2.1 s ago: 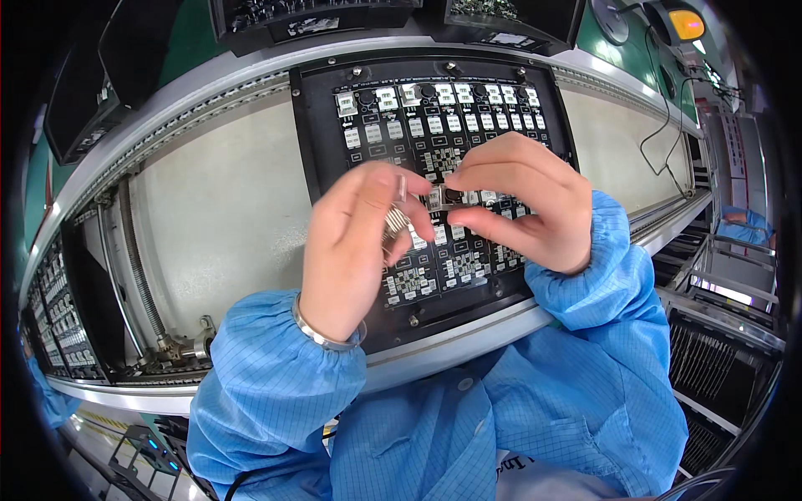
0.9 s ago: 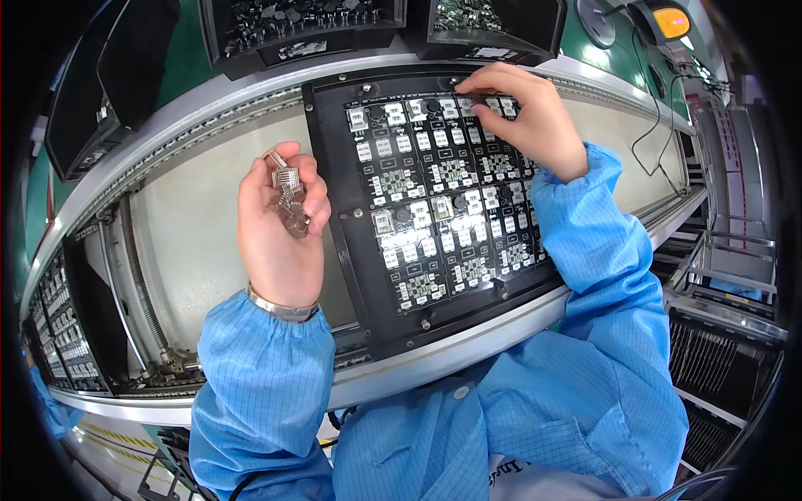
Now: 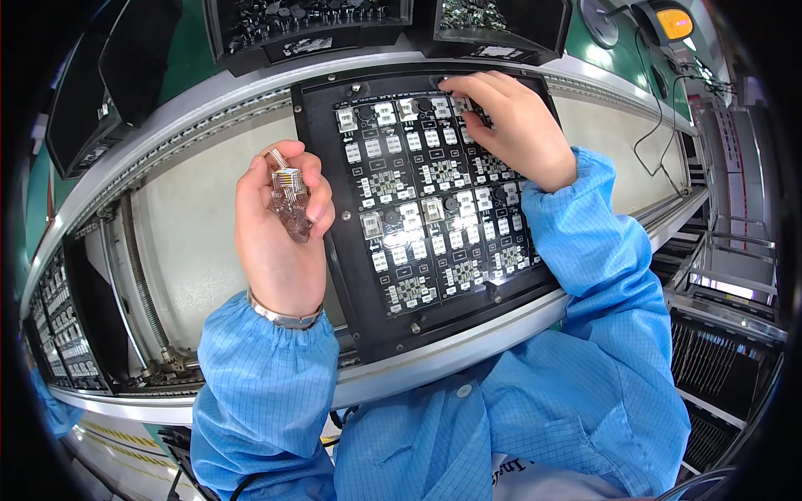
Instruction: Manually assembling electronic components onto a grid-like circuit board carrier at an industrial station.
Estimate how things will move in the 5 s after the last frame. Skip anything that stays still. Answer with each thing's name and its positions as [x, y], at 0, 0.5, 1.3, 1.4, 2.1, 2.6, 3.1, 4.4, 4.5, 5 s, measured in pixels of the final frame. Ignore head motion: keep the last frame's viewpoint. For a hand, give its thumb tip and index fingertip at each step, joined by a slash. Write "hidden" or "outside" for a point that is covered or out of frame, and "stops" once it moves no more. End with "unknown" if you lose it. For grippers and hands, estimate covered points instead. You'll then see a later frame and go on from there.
bunch of small metal connectors: [289, 199] [291, 199] [398, 235] [407, 246] [360, 213] [353, 212] [365, 206] [387, 237] [405, 249] [413, 259]
small metal connector: hidden hidden [407, 191] [425, 218] [461, 199] [455, 202] [455, 202] hidden hidden hidden
small metal connector: hidden hidden hidden hidden hidden hidden hidden hidden [437, 229] [448, 246]
left hand: [259, 161]/[296, 149] [257, 160]/[299, 149] [397, 184]/[431, 169] [415, 194]/[438, 170] [355, 171]/[383, 144] [350, 160]/[374, 141] [363, 160]/[383, 137] [413, 184]/[435, 172] [425, 195]/[448, 189] [464, 212]/[459, 207]
right hand: [470, 113]/[449, 85] [462, 117]/[443, 89] [456, 195]/[422, 156] [444, 229]/[407, 200] [483, 203]/[460, 189] [469, 212]/[442, 181] [468, 213]/[446, 170] [492, 223]/[491, 156] [460, 232]/[443, 188] [472, 236]/[448, 218]

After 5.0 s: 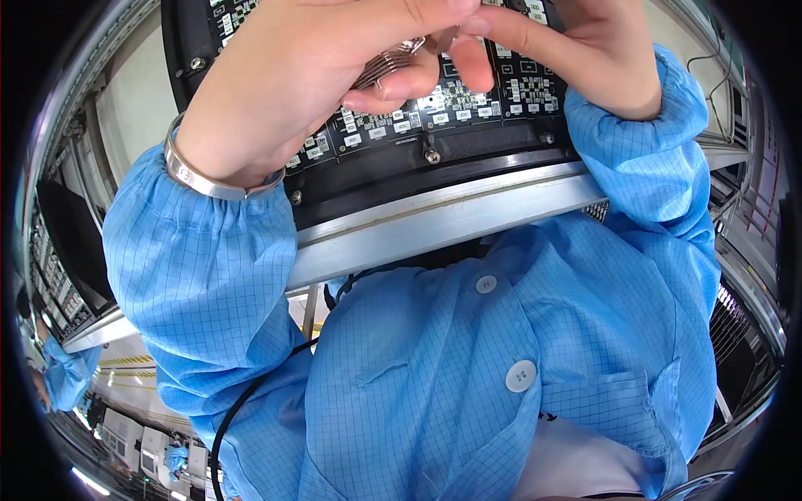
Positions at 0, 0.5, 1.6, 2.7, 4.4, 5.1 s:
bunch of small metal connectors: [391, 63] [119, 14] [167, 63] [148, 88] [145, 80] [267, 38]
small metal connector: [446, 35] hidden hidden outside outside hidden

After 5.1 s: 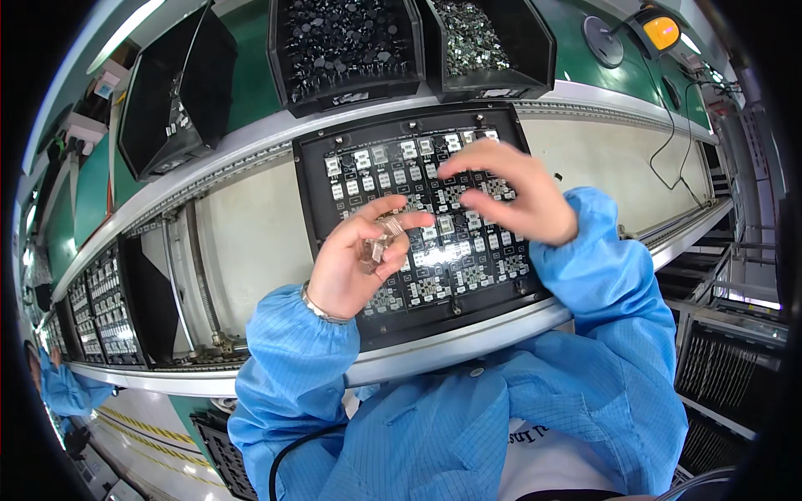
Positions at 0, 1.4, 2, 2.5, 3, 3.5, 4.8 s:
bunch of small metal connectors: [378, 243] [410, 273] [381, 243] [370, 230] [375, 225] [377, 222] [176, 85]
small metal connector: hidden [451, 234] [491, 209] [484, 211] [482, 210] [482, 210] [466, 220]
left hand: [375, 228]/[406, 199] [422, 248]/[453, 224] [387, 213]/[416, 183] [368, 201]/[393, 169] [372, 196]/[396, 166] [377, 191]/[399, 162] [142, 80]/[161, 67]
right hand: [467, 204]/[449, 173] [465, 241]/[448, 223] [500, 213]/[486, 201] [490, 219]/[469, 194] [489, 218]/[464, 193] [489, 218]/[464, 194] [506, 201]/[499, 172]

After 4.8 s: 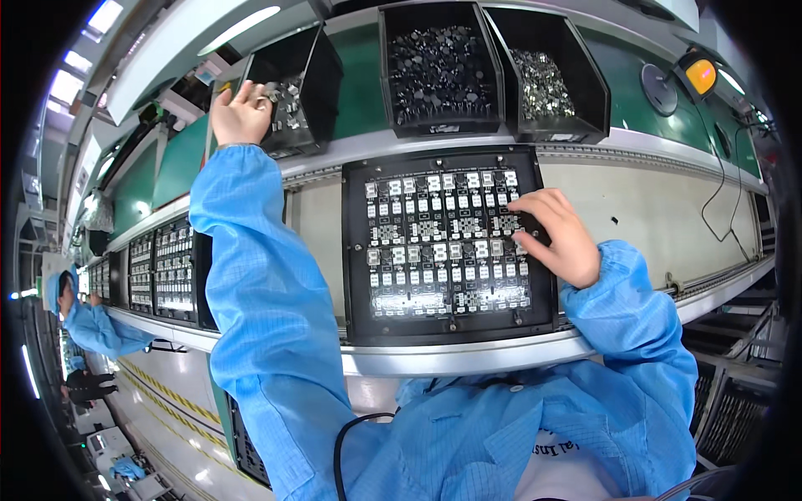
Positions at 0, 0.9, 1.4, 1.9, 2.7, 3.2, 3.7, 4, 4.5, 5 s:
black carrier with populated circuit board: [445, 244] [461, 252] [495, 239] stops
black slotted carrier tray: hidden [310, 439] [333, 423] [377, 468] [739, 222] [703, 243] [661, 231] [659, 228] [673, 223] [666, 223]
left hand: [231, 92]/[248, 83] [250, 423]/[240, 425] [281, 413]/[269, 414] outside/[268, 500] unknown
right hand: [522, 236]/[516, 208] [539, 241]/[527, 192] [599, 248]/[581, 191] [600, 248]/[582, 193] [757, 246]/[745, 233] [733, 239]/[724, 242] [695, 225]/[686, 225] [694, 223]/[684, 221] [777, 281]/[775, 271] unknown

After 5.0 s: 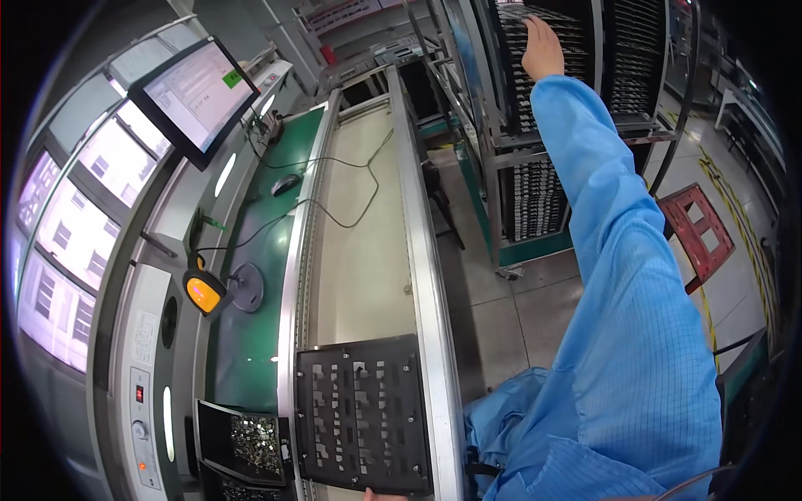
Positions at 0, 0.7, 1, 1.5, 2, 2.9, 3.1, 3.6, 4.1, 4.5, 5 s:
black slotted carrier tray: [361, 413] [357, 418] [359, 418] [358, 421] [365, 431] [359, 432] [363, 435] [360, 437] [351, 451] stops
black and white circuit board panel: [541, 19] [536, 1] [547, 11] [571, 52] [326, 323] [284, 335] [294, 375] [272, 362] [307, 422] [356, 438] [354, 455]
left hand: [366, 488]/[372, 471] [365, 487]/[371, 469] [367, 480]/[372, 462] [374, 484]/[371, 465] [374, 487]/[369, 473] [383, 493]/[376, 480] [382, 493]/[375, 480] [382, 496]/[367, 480] [361, 494]/[342, 481] [379, 487]/[379, 468] [377, 494]/[373, 477]
right hand: [532, 42]/[522, 20] [540, 29]/[526, 0] [553, 22]/[540, 4] [616, 65]/[607, 49] [339, 246]/[329, 247] [331, 303]/[319, 299] [351, 370]/[338, 372] [326, 358]/[311, 364] [377, 406]/[375, 419] [388, 372]/[369, 381] [360, 344]/[337, 361]

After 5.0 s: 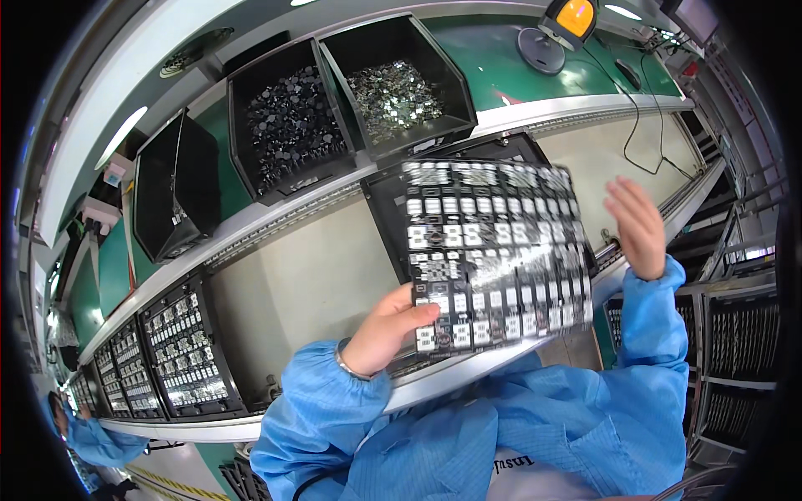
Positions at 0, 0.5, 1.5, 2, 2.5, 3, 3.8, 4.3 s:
black and white circuit board panel: [495, 253] [552, 314] [468, 235] [456, 242] [460, 243] stops
left hand: [438, 308]/[456, 290] [486, 297]/[504, 291] [426, 324]/[434, 294] [428, 330]/[433, 293] [435, 347]/[432, 297] [433, 358]/[428, 302] [400, 295]/[408, 273] [369, 210]/[370, 180]
right hand: [621, 220]/[606, 200] [609, 266]/[630, 228] [551, 220]/[550, 204] [520, 268]/[504, 221] [530, 305]/[504, 261] [526, 314]/[499, 270] [563, 281]/[544, 249] [555, 276]/[548, 257]

